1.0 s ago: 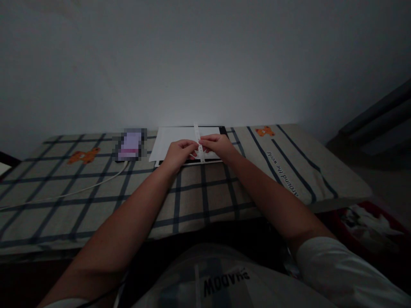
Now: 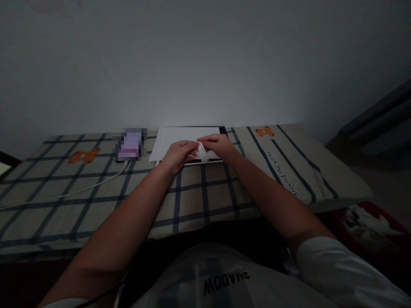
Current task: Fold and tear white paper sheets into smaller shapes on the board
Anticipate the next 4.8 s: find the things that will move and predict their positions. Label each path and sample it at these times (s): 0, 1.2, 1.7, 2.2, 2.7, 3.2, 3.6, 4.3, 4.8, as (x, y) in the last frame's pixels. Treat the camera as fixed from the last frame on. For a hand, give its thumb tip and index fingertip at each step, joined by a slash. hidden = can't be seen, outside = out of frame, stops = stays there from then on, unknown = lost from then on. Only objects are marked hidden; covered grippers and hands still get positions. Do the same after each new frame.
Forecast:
narrow white paper strip: (202, 151) (199, 151) (200, 151) (203, 150) (199, 145) (199, 148) (199, 147) stops
left hand: (201, 144)/(198, 147) (199, 145)/(197, 146) (201, 145)/(199, 147) (205, 149)/(202, 151) (202, 145)/(198, 147) (199, 145)/(197, 149) (199, 141)/(197, 148) (192, 138)/(190, 141) (196, 139)/(193, 143)
right hand: (199, 144)/(197, 142) (198, 146)/(198, 144) (199, 143)/(201, 144) (202, 135)/(204, 137) (198, 142)/(200, 142) (198, 143)/(201, 141) (199, 144)/(198, 144) (196, 146)/(197, 144) (196, 147)/(198, 146)

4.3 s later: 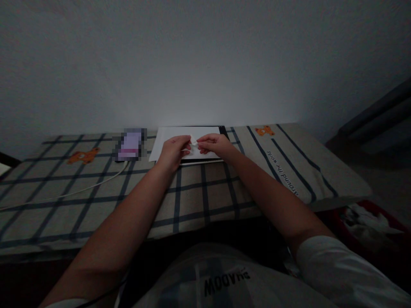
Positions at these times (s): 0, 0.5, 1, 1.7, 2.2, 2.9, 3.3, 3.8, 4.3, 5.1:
narrow white paper strip: (194, 144) (196, 145) (195, 144) (196, 146) (198, 144) (228, 126) (229, 134) (229, 134) (228, 130) (228, 130)
left hand: (192, 138)/(190, 141) (196, 139)/(193, 143) (196, 138)/(193, 140) (193, 141)/(192, 143) (197, 141)/(194, 143) (200, 150)/(203, 146) (199, 152)/(203, 147) (200, 152)/(203, 149) (203, 157)/(205, 153) (203, 158)/(202, 152)
right hand: (196, 145)/(197, 144) (196, 147)/(198, 145) (195, 144)/(197, 147) (198, 148)/(198, 150) (199, 144)/(200, 147) (231, 127)/(228, 128) (231, 134)/(231, 135) (231, 137)/(229, 136) (231, 134)/(227, 130) (213, 164)/(205, 156)

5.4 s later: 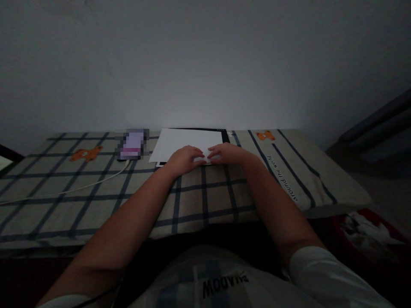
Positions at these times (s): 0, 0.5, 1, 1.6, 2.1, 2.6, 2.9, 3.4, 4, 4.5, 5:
white lined paper sheet: (189, 145) (187, 145) (184, 145) (184, 146) (184, 145) (185, 145) (182, 142) (193, 131) (204, 146) (206, 147) (200, 141)
left hand: (206, 162)/(205, 158) (205, 164)/(205, 157) (205, 164)/(205, 156) (206, 164)/(207, 155) (205, 164)/(205, 156) (205, 159)/(205, 156) (200, 148)/(199, 150) (186, 136)/(170, 115) (190, 143)/(183, 121) (200, 146)/(191, 132) (189, 135)/(180, 126)
right hand: (212, 162)/(207, 159) (211, 158)/(209, 149) (211, 153)/(210, 144) (211, 167)/(205, 155) (212, 165)/(206, 157) (210, 155)/(211, 158) (210, 145)/(211, 148) (222, 124)/(219, 126) (213, 130)/(212, 133) (209, 133)/(207, 138) (221, 122)/(219, 127)

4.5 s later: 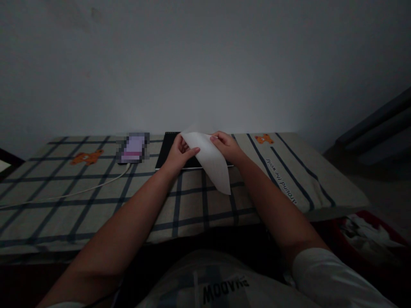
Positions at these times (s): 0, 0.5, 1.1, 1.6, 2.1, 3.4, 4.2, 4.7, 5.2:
white lined paper sheet: (206, 151) (200, 145) (203, 163) (201, 163) (202, 164) (204, 160) stops
left hand: (200, 150)/(191, 136) (189, 139)/(181, 130) (196, 144)/(192, 140) (192, 141)/(189, 141) (191, 141)/(189, 141) (187, 137)/(187, 141) (184, 137)/(181, 137) (180, 135)/(178, 135) (180, 134)/(178, 136)
right hand: (209, 137)/(207, 142) (221, 126)/(219, 131) (213, 137)/(215, 141) (213, 137)/(211, 138) (214, 136)/(212, 136) (215, 135)/(214, 136) stops

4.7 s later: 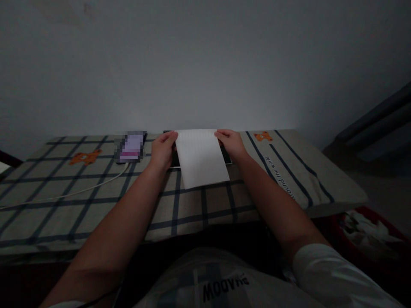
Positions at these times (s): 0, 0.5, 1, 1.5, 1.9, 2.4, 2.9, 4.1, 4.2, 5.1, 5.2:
white lined paper sheet: (202, 158) (203, 159) (204, 153) (194, 143) (196, 140) (197, 137) (196, 135) (192, 131) (192, 131) (193, 125) (192, 123)
left hand: (178, 133)/(176, 134) (178, 132)/(176, 134) (189, 139)/(185, 143) (178, 133)/(175, 137) (180, 132)/(179, 137) (182, 135)/(181, 138) (182, 137)/(180, 140) (178, 135)/(176, 139) (177, 135)/(175, 139) (181, 136)/(179, 142) (180, 136)/(178, 141)

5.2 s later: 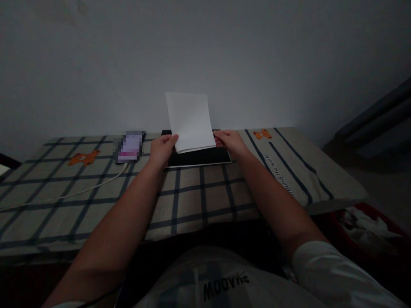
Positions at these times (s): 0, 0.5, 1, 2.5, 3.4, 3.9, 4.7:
white lined paper sheet: (191, 122) (195, 121) (191, 116) (197, 111) (192, 126) (194, 132) (197, 140)
left hand: (178, 135)/(177, 141) (181, 135)/(180, 140) (178, 135)/(177, 140) (186, 142)/(186, 138) (181, 139)/(179, 140) stops

